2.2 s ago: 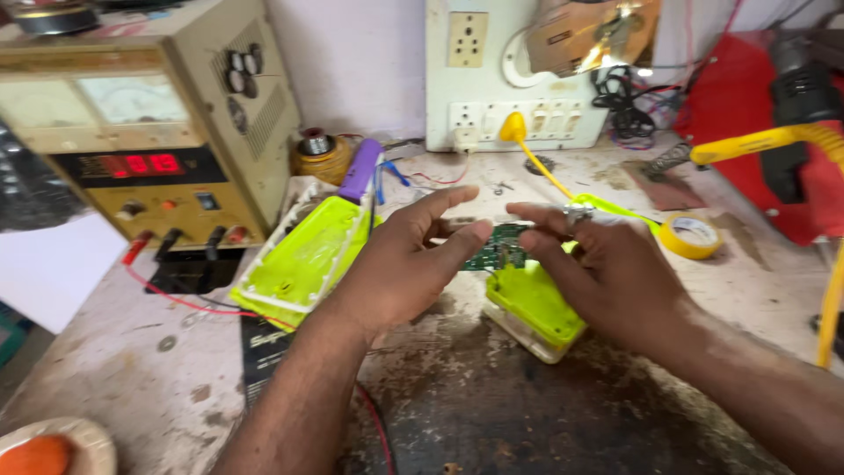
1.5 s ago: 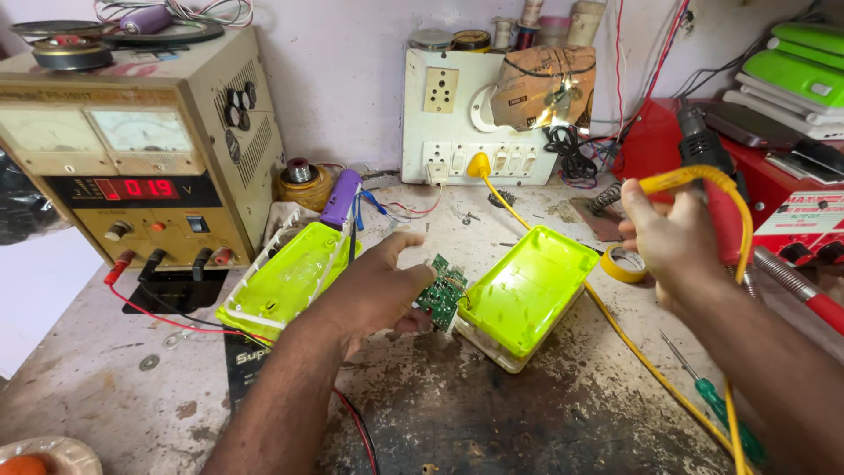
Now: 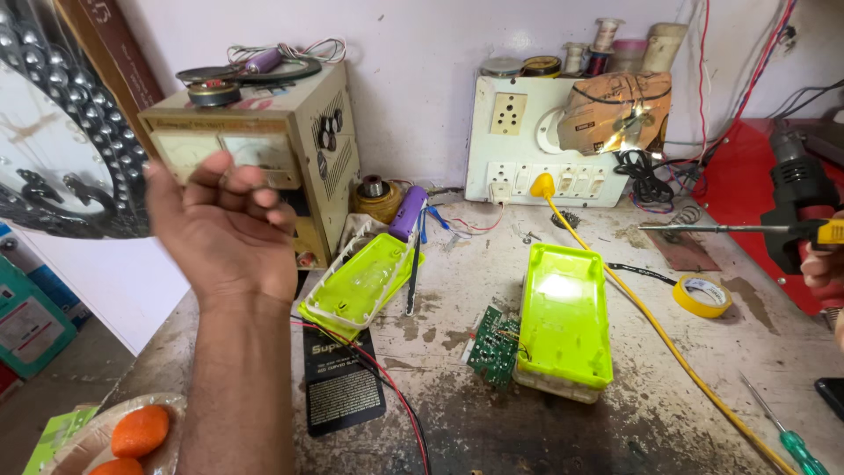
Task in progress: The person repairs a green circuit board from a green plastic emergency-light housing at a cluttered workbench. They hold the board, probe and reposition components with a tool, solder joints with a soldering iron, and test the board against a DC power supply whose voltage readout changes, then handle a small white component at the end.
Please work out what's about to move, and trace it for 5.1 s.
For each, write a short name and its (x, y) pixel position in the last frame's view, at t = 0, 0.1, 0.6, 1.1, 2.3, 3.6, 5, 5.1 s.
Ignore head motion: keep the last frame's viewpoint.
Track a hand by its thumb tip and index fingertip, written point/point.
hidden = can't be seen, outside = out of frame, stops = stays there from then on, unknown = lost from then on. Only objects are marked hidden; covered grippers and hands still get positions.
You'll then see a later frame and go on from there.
yellow soldering iron: (826, 232) (825, 231) (832, 231) (840, 235) outside outside outside outside
green cover with white frame: (363, 280) (363, 280) (386, 279) (544, 345) stops
shiny round tin lid: hidden hidden hidden (368, 251) (498, 265) (492, 280) stops
dark round flux tin: (373, 197) (373, 197) (373, 197) (373, 197) (373, 197) (373, 197) outside outside
left hand: (188, 168)/(237, 171) (244, 151)/(276, 163) (345, 280)/(340, 258) (344, 264)/(355, 255) (498, 292)/(502, 291) (508, 192)/(500, 187) outside outside/(711, 474)
right hand: (835, 229)/(806, 247) (835, 229)/(806, 247) (840, 226)/(811, 241) outside/(824, 244) outside outside outside outside

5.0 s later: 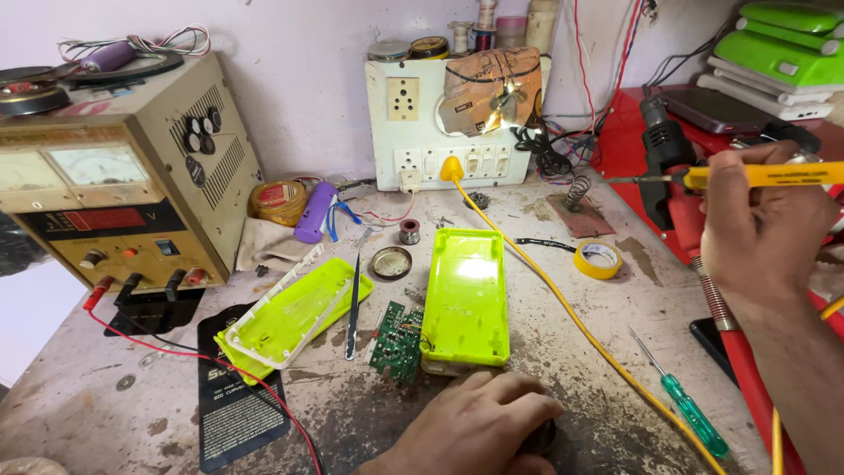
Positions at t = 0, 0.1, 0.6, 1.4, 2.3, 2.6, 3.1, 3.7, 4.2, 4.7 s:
yellow soldering iron: (745, 175) (723, 174) (626, 186) stops
black tweezers: (353, 306) (353, 306) (353, 306) hidden (355, 293) (370, 305) (549, 299) (545, 262) (591, 300) (583, 316)
dark round flux tin: (541, 435) (540, 429) (474, 414) (474, 414) (474, 414) (474, 414) (474, 414) (474, 414) (474, 414) (481, 406)
left hand: (546, 473)/(555, 412) (555, 471)/(558, 402) (467, 361)/(471, 333) (359, 276)/(362, 265) (341, 335)/(333, 308) (349, 348)/(361, 300) (412, 339)/(420, 320) (407, 408)/(401, 285) (454, 443)/(417, 349) (502, 447)/(447, 392)
right hand: (727, 161)/(723, 178) (698, 161)/(698, 175) (579, 204)/(611, 205) (501, 410)/(520, 378) (501, 274)/(506, 259) (490, 286)/(493, 271) (450, 337)/(450, 301) (532, 263)/(527, 264) (545, 344)/(546, 317) (545, 342)/(549, 327)

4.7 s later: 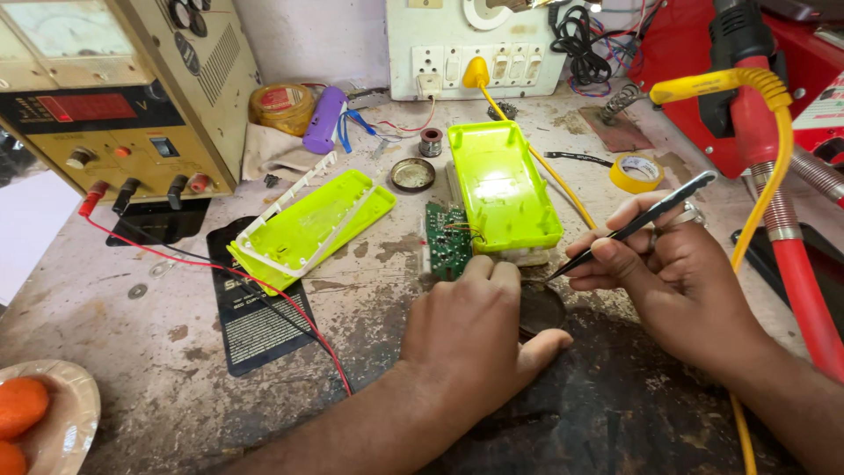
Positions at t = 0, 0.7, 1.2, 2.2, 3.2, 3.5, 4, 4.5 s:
green circuit board: (447, 240) (447, 240) (447, 240) (447, 240) (440, 208) (447, 214) stops
black tweezers: (630, 227) (630, 229) (632, 226) (647, 214) (617, 177) (577, 196) (552, 212) (584, 221)
left hand: (564, 347)/(500, 297) (537, 336)/(516, 279) (538, 335)/(517, 277) (555, 307)/(500, 272) (452, 254)/(460, 175) (451, 267)/(454, 185) (445, 258)/(455, 188) (440, 266)/(460, 176)
right hand: (606, 245)/(611, 230) (603, 252)/(604, 238) (604, 251)/(606, 237) (618, 238)/(622, 221) (575, 181)/(591, 168) (543, 204)/(549, 197) (516, 220)/(524, 208) (553, 229)/(565, 215)

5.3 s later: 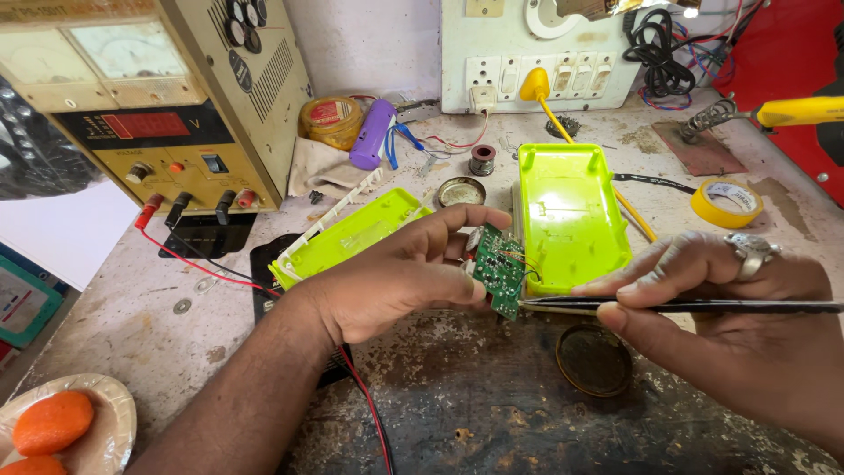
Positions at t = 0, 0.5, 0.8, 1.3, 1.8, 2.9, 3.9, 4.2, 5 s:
green circuit board: (500, 270) (512, 277) (509, 283) (511, 281) (510, 280) (520, 291) stops
black tweezers: (683, 305) (673, 262) (642, 276) (628, 284) (629, 280) (636, 277) (636, 283) (632, 280) (631, 298)
left hand: (478, 290)/(512, 224) (494, 323)/(527, 241) (490, 322)/(530, 241) (491, 319)/(527, 239) (490, 320)/(525, 240) (502, 326)/(530, 249) (504, 332)/(532, 252) stops
right hand: (622, 317)/(631, 310) (609, 263)/(629, 255) (584, 283)/(597, 270) (579, 294)/(582, 279) (581, 291)/(580, 279) (586, 291)/(593, 293) (589, 292)/(586, 279) (587, 292)/(588, 286) (587, 305)/(583, 289)

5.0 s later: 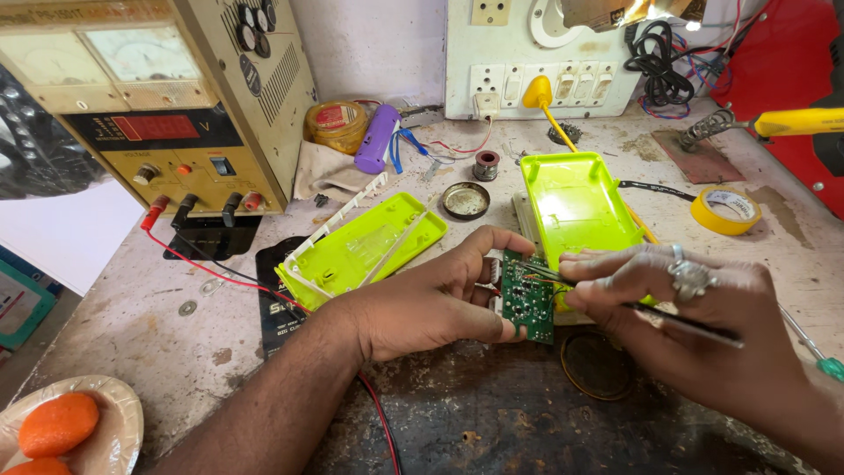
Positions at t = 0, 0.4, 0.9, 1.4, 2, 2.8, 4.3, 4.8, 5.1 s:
black tweezers: (633, 303) (656, 340) (651, 293) (645, 280) (652, 268) (647, 274) (627, 298) (646, 286) (683, 282)
right hand: (590, 310)/(586, 294) (606, 337)/(589, 316) (607, 306)/(602, 290) (592, 291)/(594, 286) (593, 271)/(601, 275) (595, 277)/(602, 284) (579, 312)/(589, 286) (603, 291)/(604, 274) (639, 284)/(658, 272)

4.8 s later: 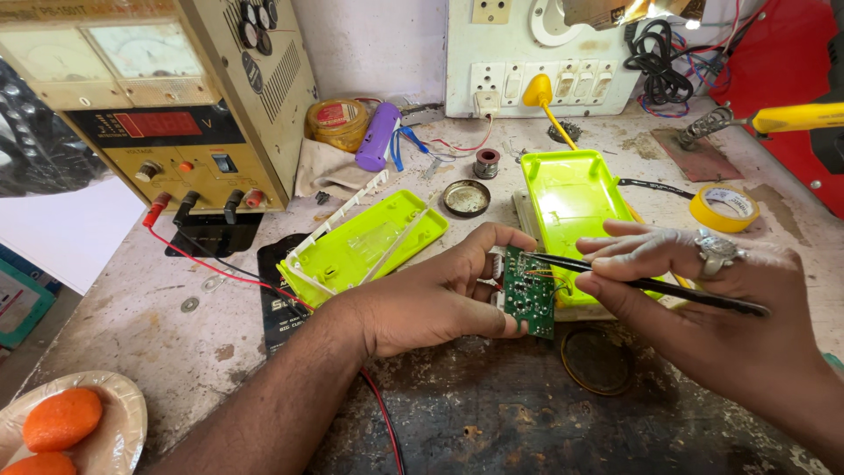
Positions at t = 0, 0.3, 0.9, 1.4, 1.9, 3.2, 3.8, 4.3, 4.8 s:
black tweezers: (646, 284) (683, 280) (695, 327) (696, 330) (685, 334) (678, 302) (676, 289) (678, 280) (684, 280)
left hand: (513, 332)/(540, 253) (511, 330)/(538, 254) (503, 317)/(539, 259) (501, 316)/(537, 261) (500, 317)/(540, 260) (502, 317)/(536, 260) (501, 318)/(538, 261) (504, 321)/(536, 261) (510, 335)/(532, 259)
right hand: (604, 289)/(605, 272) (640, 281)/(658, 270) (633, 343)/(637, 332) (629, 350)/(639, 338) (629, 355)/(630, 340) (631, 325)/(646, 313) (631, 300)/(646, 293) (643, 296)/(660, 288) (648, 307)/(646, 280)

